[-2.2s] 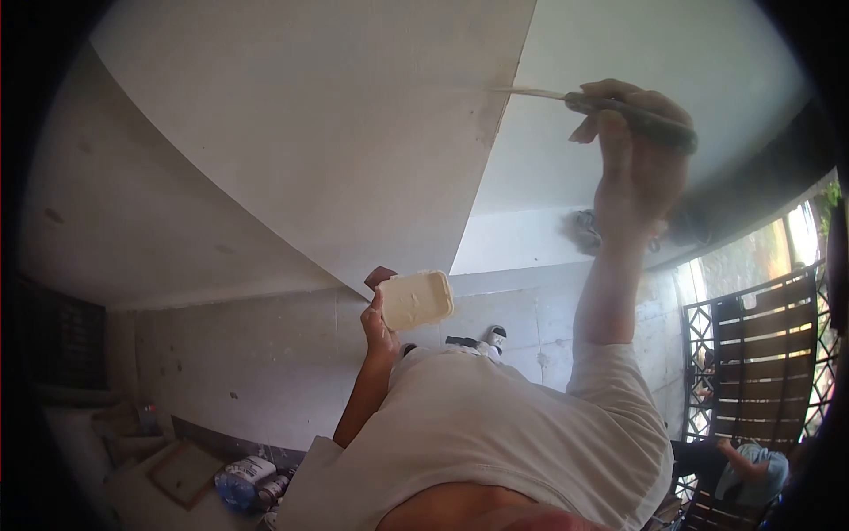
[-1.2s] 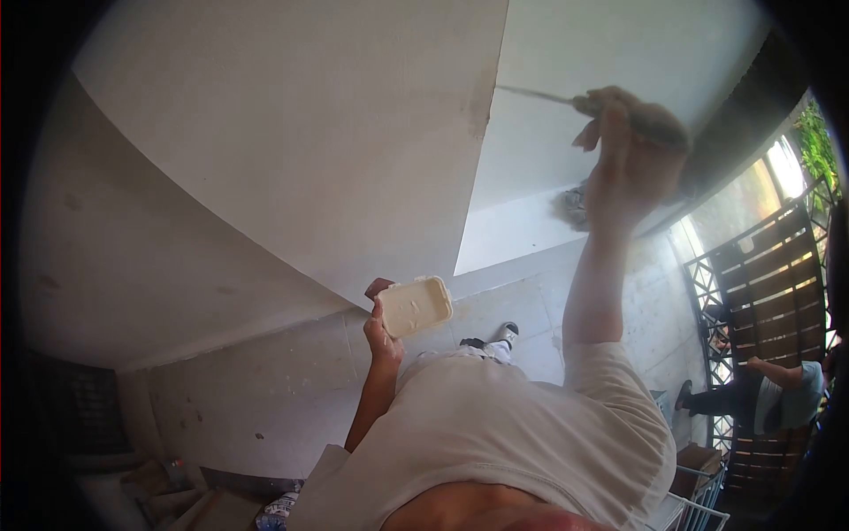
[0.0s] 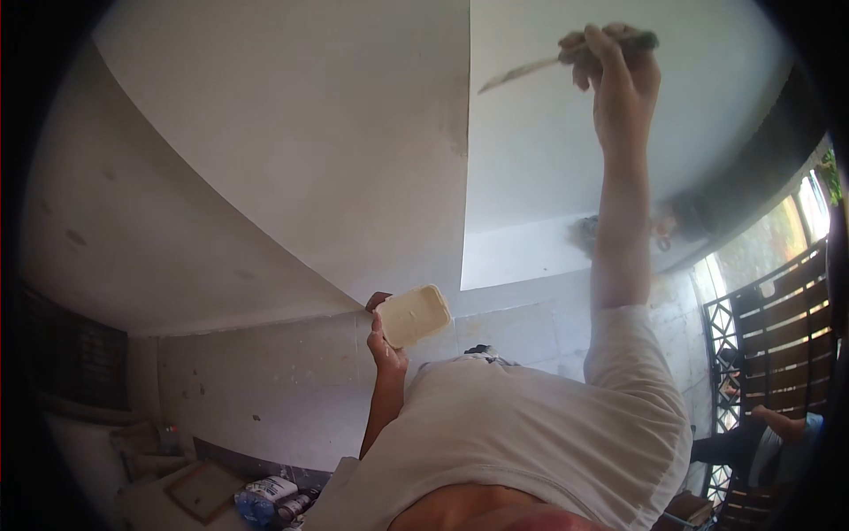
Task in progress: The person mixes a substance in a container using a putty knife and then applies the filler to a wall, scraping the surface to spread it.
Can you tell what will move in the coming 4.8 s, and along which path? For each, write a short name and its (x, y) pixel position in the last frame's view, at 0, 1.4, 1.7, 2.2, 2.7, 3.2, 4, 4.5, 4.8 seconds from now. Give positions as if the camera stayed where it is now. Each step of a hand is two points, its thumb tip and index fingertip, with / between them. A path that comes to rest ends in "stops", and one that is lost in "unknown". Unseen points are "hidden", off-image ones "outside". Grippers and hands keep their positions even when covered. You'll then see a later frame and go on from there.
putty knife with grey handle: (568, 57) (397, 87) (420, 65) (410, 65) (412, 114) (451, 88) (404, 70) (411, 81) (462, 85)
beige rectangular filler container: (414, 316) (401, 315) stops
left hand: (373, 315)/(385, 299) (370, 326)/(376, 313) (368, 326)/(372, 314) (369, 327)/(375, 312) (370, 333)/(375, 319) stops
right hand: (594, 32)/(593, 31) (395, 63)/(408, 63) (426, 36)/(437, 43) (418, 37)/(427, 40) (419, 104)/(420, 106) (465, 78)/(462, 78) (397, 63)/(400, 64) (419, 60)/(418, 66) (476, 71)/(474, 70)

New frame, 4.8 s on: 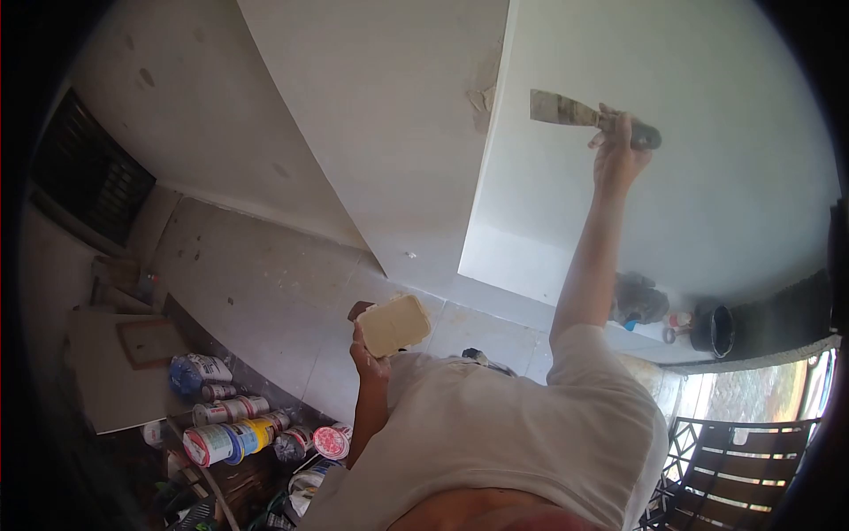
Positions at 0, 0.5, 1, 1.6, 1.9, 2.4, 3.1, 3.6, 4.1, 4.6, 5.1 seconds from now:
putty knife with grey handle: (596, 119) (508, 137) (534, 141) (546, 140) (520, 108) (563, 142) (822, 285) (766, 334) (743, 346) (657, 348) (716, 408)
beige rectangular filler container: (394, 325) (398, 326) (398, 327) (395, 326) (398, 328) (397, 334) (399, 346) stops
right hand: (621, 115)/(618, 110) (529, 132)/(525, 134) (570, 135)/(563, 132) (569, 128)/(564, 127) (515, 88)/(520, 90) (561, 111)/(568, 117) unknown

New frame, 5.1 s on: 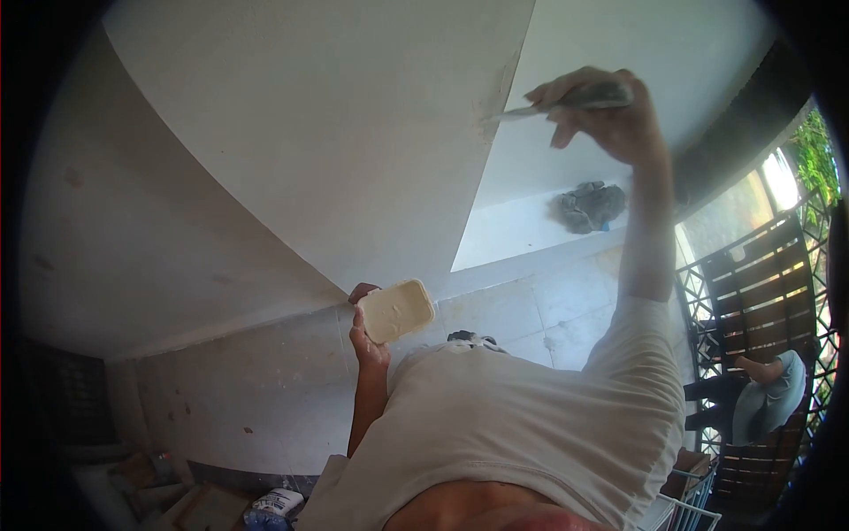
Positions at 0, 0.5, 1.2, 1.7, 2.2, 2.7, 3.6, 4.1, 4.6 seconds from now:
putty knife with grey handle: (557, 105) (602, 96) (603, 49) (546, 109) (551, 119) (584, 53) (566, 121) (520, 135) (421, 168)
right hand: (553, 106)/(549, 103) (616, 98)/(611, 87) (617, 54)/(611, 39) (542, 106)/(540, 103) (547, 121)/(543, 117) (600, 53)/(597, 42) (585, 119)/(584, 113) (562, 186)/(535, 170) (429, 197)/(418, 177)

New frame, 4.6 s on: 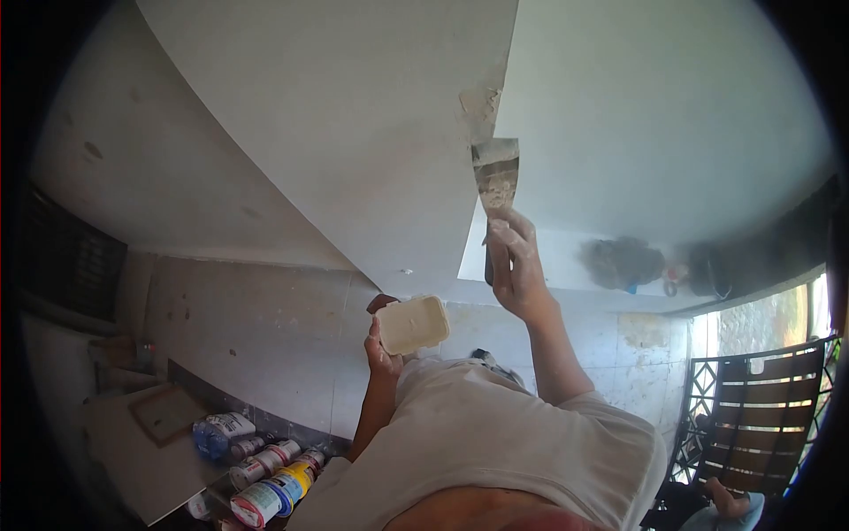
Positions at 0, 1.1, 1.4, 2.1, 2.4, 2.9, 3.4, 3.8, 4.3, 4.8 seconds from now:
putty knife with grey handle: (497, 207) (559, 197) (572, 204) (542, 219) (568, 205) (618, 205) (607, 230) (629, 245) (577, 240) (549, 202)
right hand: (495, 243)/(491, 223) (538, 222)/(558, 192) (545, 230)/(571, 201) (524, 238)/(545, 212) (546, 234)/(567, 203) (634, 254)/(606, 206) (623, 279)/(593, 227) (638, 297)/(620, 243) (568, 273)/(572, 236) (534, 231)/(547, 195)

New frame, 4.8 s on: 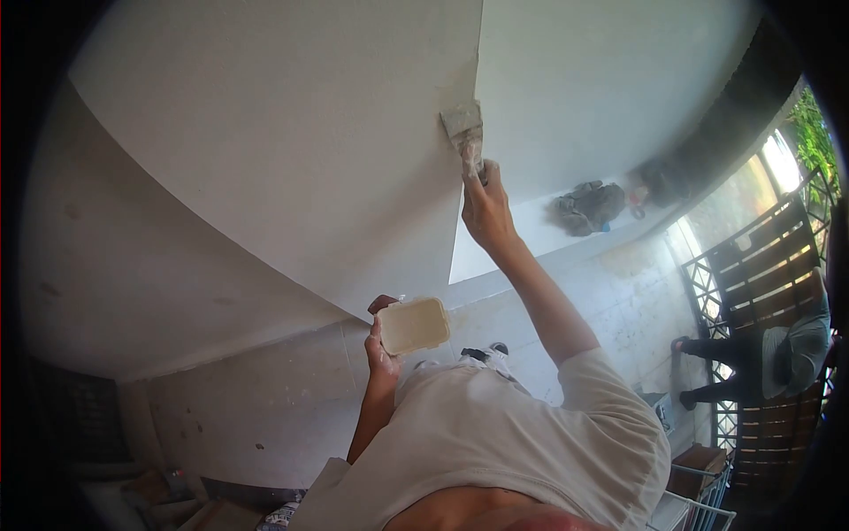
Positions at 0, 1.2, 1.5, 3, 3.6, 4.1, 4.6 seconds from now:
putty knife with grey handle: (471, 153) (533, 208) (512, 191) (383, 117) (377, 21) (339, 6) (364, 22)
left hand: (375, 319)/(391, 306) (374, 321)/(389, 305) (373, 323)/(386, 308) (374, 336)/(378, 319) stops
right hand: (471, 182)/(465, 146) (550, 210)/(525, 194) (503, 207)/(501, 192) (369, 116)/(379, 119) (366, 5)/(378, 14) outside (340, 17)/(368, 25)

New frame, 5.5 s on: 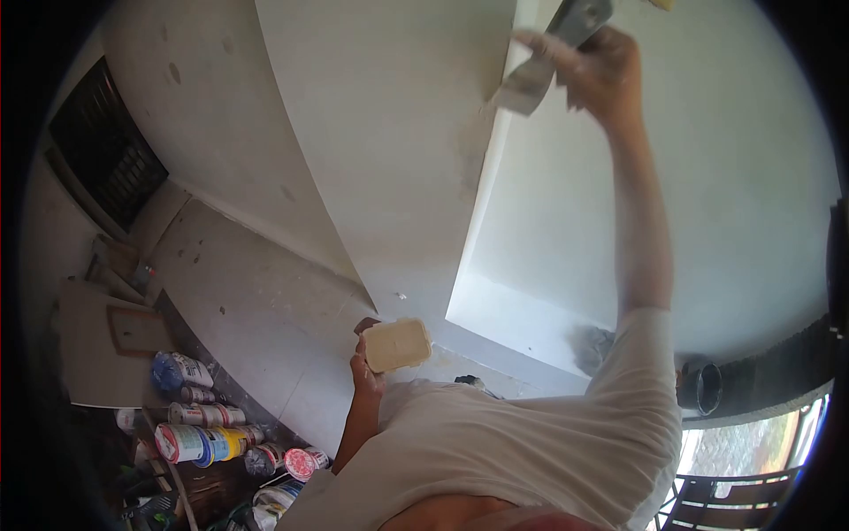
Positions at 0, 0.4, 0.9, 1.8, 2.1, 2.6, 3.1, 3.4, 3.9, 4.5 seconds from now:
putty knife with grey handle: (548, 56) (595, 95) (557, 65) (522, 154) (592, 59) (543, 93) (539, 143) (538, 167) (594, 174) (530, 174)
right hand: (521, 36)/(548, 52) (594, 74)/(588, 78) (550, 41)/(547, 48) (509, 142)/(523, 156) (570, 30)/(588, 50) (538, 71)/(546, 88) (549, 140)/(546, 141) (548, 164)/(543, 164) (609, 185)/(604, 184) (549, 186)/(541, 170)

